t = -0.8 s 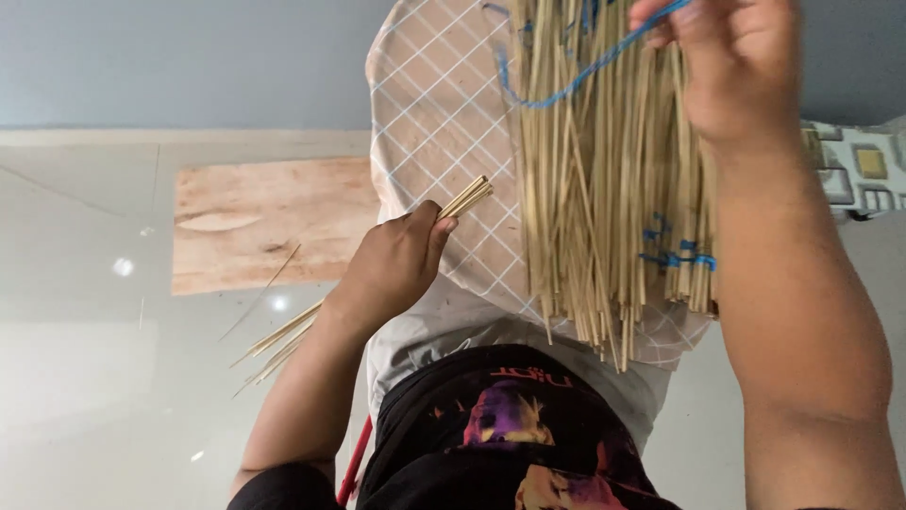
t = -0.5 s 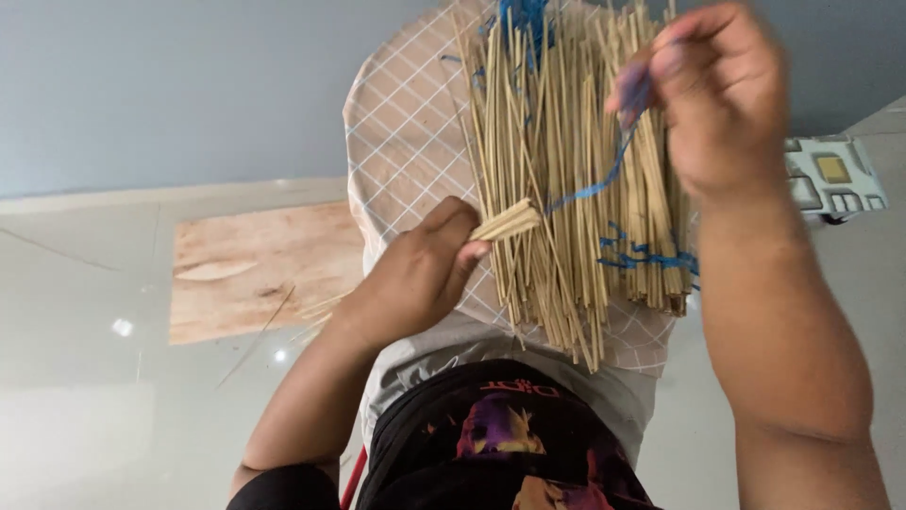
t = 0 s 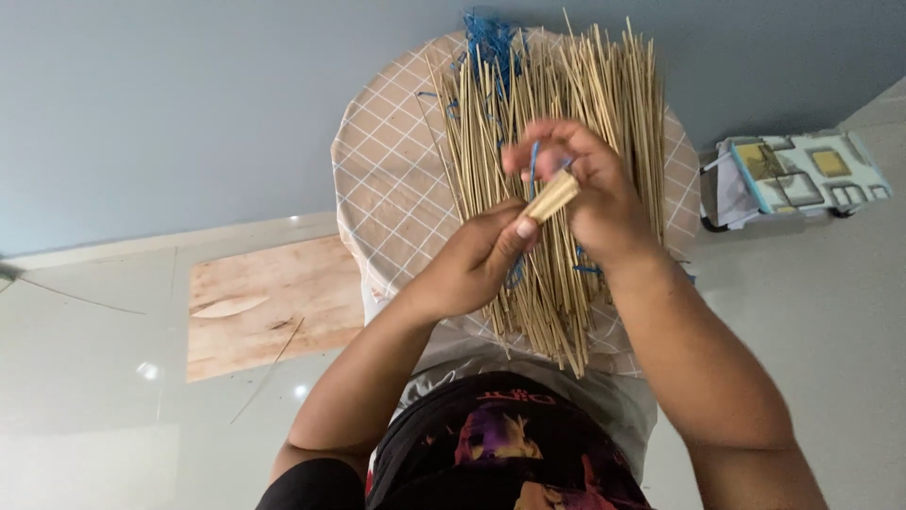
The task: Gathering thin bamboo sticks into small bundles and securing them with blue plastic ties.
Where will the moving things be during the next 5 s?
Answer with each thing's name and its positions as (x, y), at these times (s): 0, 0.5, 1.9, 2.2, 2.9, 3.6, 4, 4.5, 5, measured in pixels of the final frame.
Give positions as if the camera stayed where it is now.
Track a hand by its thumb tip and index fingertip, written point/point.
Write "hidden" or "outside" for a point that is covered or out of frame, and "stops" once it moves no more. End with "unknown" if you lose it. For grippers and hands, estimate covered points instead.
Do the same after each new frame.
small bundle of bamboo sticks: (488, 251) (480, 251) (428, 329) (447, 363) (420, 357) (447, 348) (443, 337) (416, 332) (436, 213)
blue plastic tie: (534, 184) (521, 242) (543, 317) (565, 376) (526, 350) (550, 364) (530, 317) (536, 324) (573, 313)
left hand: (525, 226)/(528, 259) (517, 233)/(513, 254) (525, 300)/(537, 278) (538, 351)/(546, 337) (504, 339)/(522, 320) (536, 351)/(541, 350) (535, 314)/(538, 324) (523, 322)/(514, 335) (571, 306)/(584, 303)
right hand: (543, 162)/(531, 145) (532, 243)/(511, 249) (601, 341)/(584, 330) (559, 311)/(555, 305) (532, 330)/(529, 338) (555, 338)/(545, 336) (550, 302)/(541, 325) (542, 355)/(548, 361) (536, 336)/(535, 337)

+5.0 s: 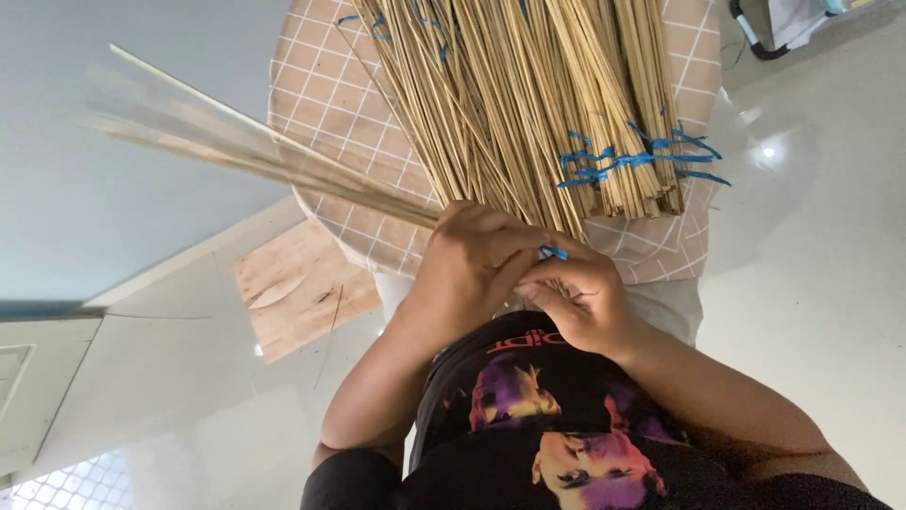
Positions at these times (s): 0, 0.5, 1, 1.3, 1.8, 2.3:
small bundle of bamboo sticks: (361, 193) (407, 131) (453, 159) (455, 161) (457, 163) (453, 176)
blue plastic tie: (549, 254) (568, 227) (523, 231) (528, 224) (535, 225) (523, 273)
left hand: (537, 251)/(552, 243) (556, 244)/(558, 225) (523, 220)/(517, 208) (524, 224)/(523, 216) (521, 227)/(526, 225) (517, 265)/(491, 230)
right hand: (519, 286)/(520, 287) (561, 243)/(560, 240) (534, 237)/(530, 218) (535, 224)/(555, 191) (536, 239)/(533, 222) (538, 270)/(532, 273)

